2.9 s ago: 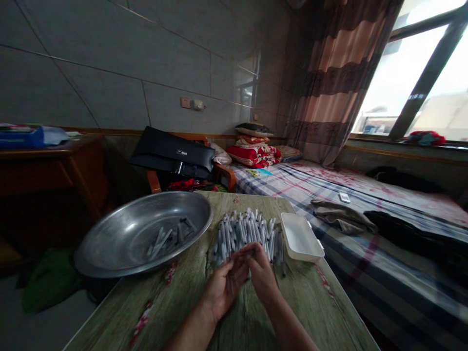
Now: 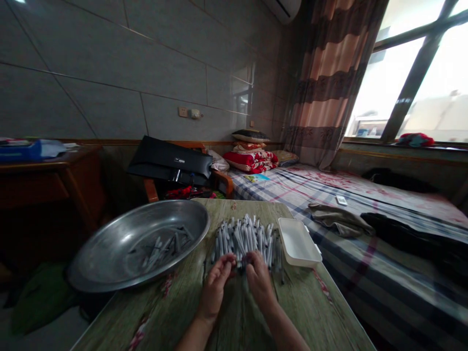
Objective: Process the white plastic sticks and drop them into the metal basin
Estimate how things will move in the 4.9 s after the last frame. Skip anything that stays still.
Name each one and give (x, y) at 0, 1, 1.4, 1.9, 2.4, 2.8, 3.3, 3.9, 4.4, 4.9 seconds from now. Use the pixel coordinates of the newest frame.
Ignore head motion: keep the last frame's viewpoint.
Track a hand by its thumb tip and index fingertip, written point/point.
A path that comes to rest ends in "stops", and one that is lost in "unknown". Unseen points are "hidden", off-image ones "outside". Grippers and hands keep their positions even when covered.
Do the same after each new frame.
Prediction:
white plastic stick: hidden hidden hidden hidden hidden hidden hidden hidden (223, 273) (230, 286)
left hand: (232, 264)/(232, 257) (234, 256)/(239, 262) (236, 252)/(239, 260) (230, 253)/(236, 265) (230, 254)/(235, 266) (233, 255)/(235, 265) (233, 255)/(236, 267) (233, 253)/(234, 267) (222, 253)/(226, 257) (238, 267)/(241, 274)
right hand: (250, 267)/(245, 262) (232, 267)/(229, 274) (233, 271)/(232, 273) (230, 267)/(230, 273) (230, 266)/(234, 278) (231, 267)/(227, 273) (230, 267)/(235, 277) (229, 267)/(225, 278) (236, 276)/(234, 275) (246, 254)/(247, 261)

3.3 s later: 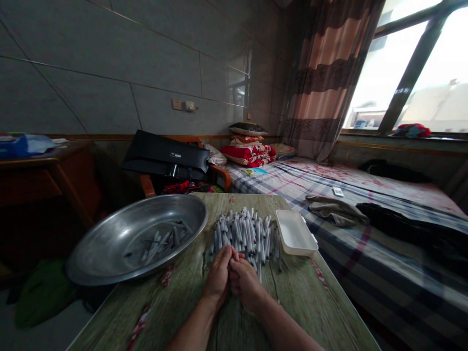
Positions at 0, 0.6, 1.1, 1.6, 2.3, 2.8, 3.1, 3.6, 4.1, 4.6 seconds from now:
white plastic stick: hidden hidden (221, 264) (229, 275) (220, 252) (219, 251) (218, 250) (218, 251) (217, 250) (211, 248)
left hand: (231, 246)/(234, 257) (231, 245)/(232, 258) (220, 244)/(224, 248) (237, 258)/(240, 264) (229, 250)/(234, 252) (227, 250)/(232, 254) (226, 249)/(231, 252) (226, 249)/(230, 254) (226, 248)/(230, 255) (218, 247)/(223, 254)
right hand: (229, 258)/(233, 267) (228, 258)/(224, 268) (235, 266)/(233, 265) (244, 245)/(246, 252) (241, 247)/(240, 264) (239, 249)/(238, 266) (238, 251)/(237, 260) (238, 249)/(237, 261) (235, 254)/(237, 265) (234, 257)/(236, 266)

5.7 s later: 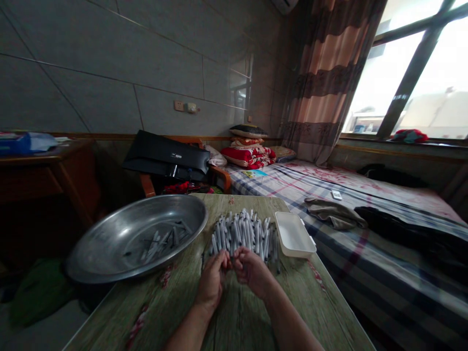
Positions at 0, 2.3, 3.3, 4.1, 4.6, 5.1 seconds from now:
white plastic stick: hidden hidden (215, 253) (237, 288) (239, 289) hidden
right hand: (239, 259)/(238, 258) (252, 250)/(251, 244) (230, 271)/(233, 270) (242, 252)/(237, 263) stops

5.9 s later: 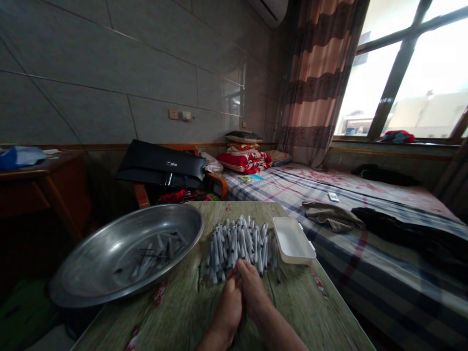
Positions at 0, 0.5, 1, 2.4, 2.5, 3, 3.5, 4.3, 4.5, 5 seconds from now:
white plastic stick: hidden hidden hidden (240, 279) (242, 300) (237, 288) (218, 267) stops
left hand: (245, 273)/(245, 267) (245, 277)/(244, 269) (248, 274)/(247, 267) (245, 273)/(247, 280) (246, 279)/(249, 291) (225, 268)/(224, 265) (219, 265)/(218, 262) stops

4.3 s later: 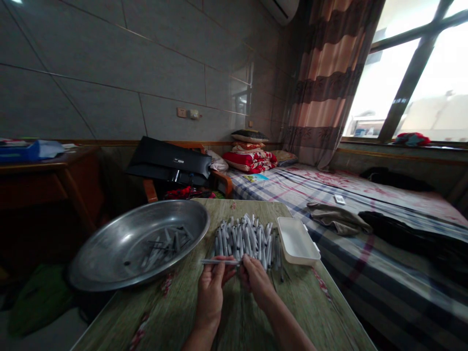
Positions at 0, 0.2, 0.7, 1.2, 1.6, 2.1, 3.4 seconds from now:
left hand: (223, 260)/(225, 260) (223, 260)/(223, 259) (223, 261)/(223, 260) (222, 260)/(223, 259) (220, 261)/(223, 260) (221, 261)/(224, 261) (237, 272)/(237, 273)
right hand: (243, 255)/(242, 272) (240, 257)/(243, 270) (241, 259)/(241, 265) (241, 259)/(239, 265) (240, 259)/(238, 264) (241, 256)/(238, 272) (248, 260)/(246, 262)

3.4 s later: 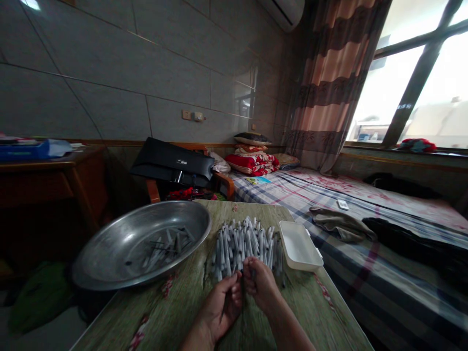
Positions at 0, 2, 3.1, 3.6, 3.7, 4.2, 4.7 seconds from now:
left hand: (238, 276)/(238, 276) (186, 231)/(173, 218) (238, 257)/(235, 256) (234, 261)/(241, 265) (236, 262)/(242, 265) (233, 260)/(238, 267) (232, 260)/(238, 266)
right hand: (249, 264)/(247, 266) (257, 268)/(252, 263) (238, 266)/(234, 267) (231, 272)/(225, 279) (230, 273)/(223, 274) (230, 272)/(222, 278) (230, 270)/(230, 279)

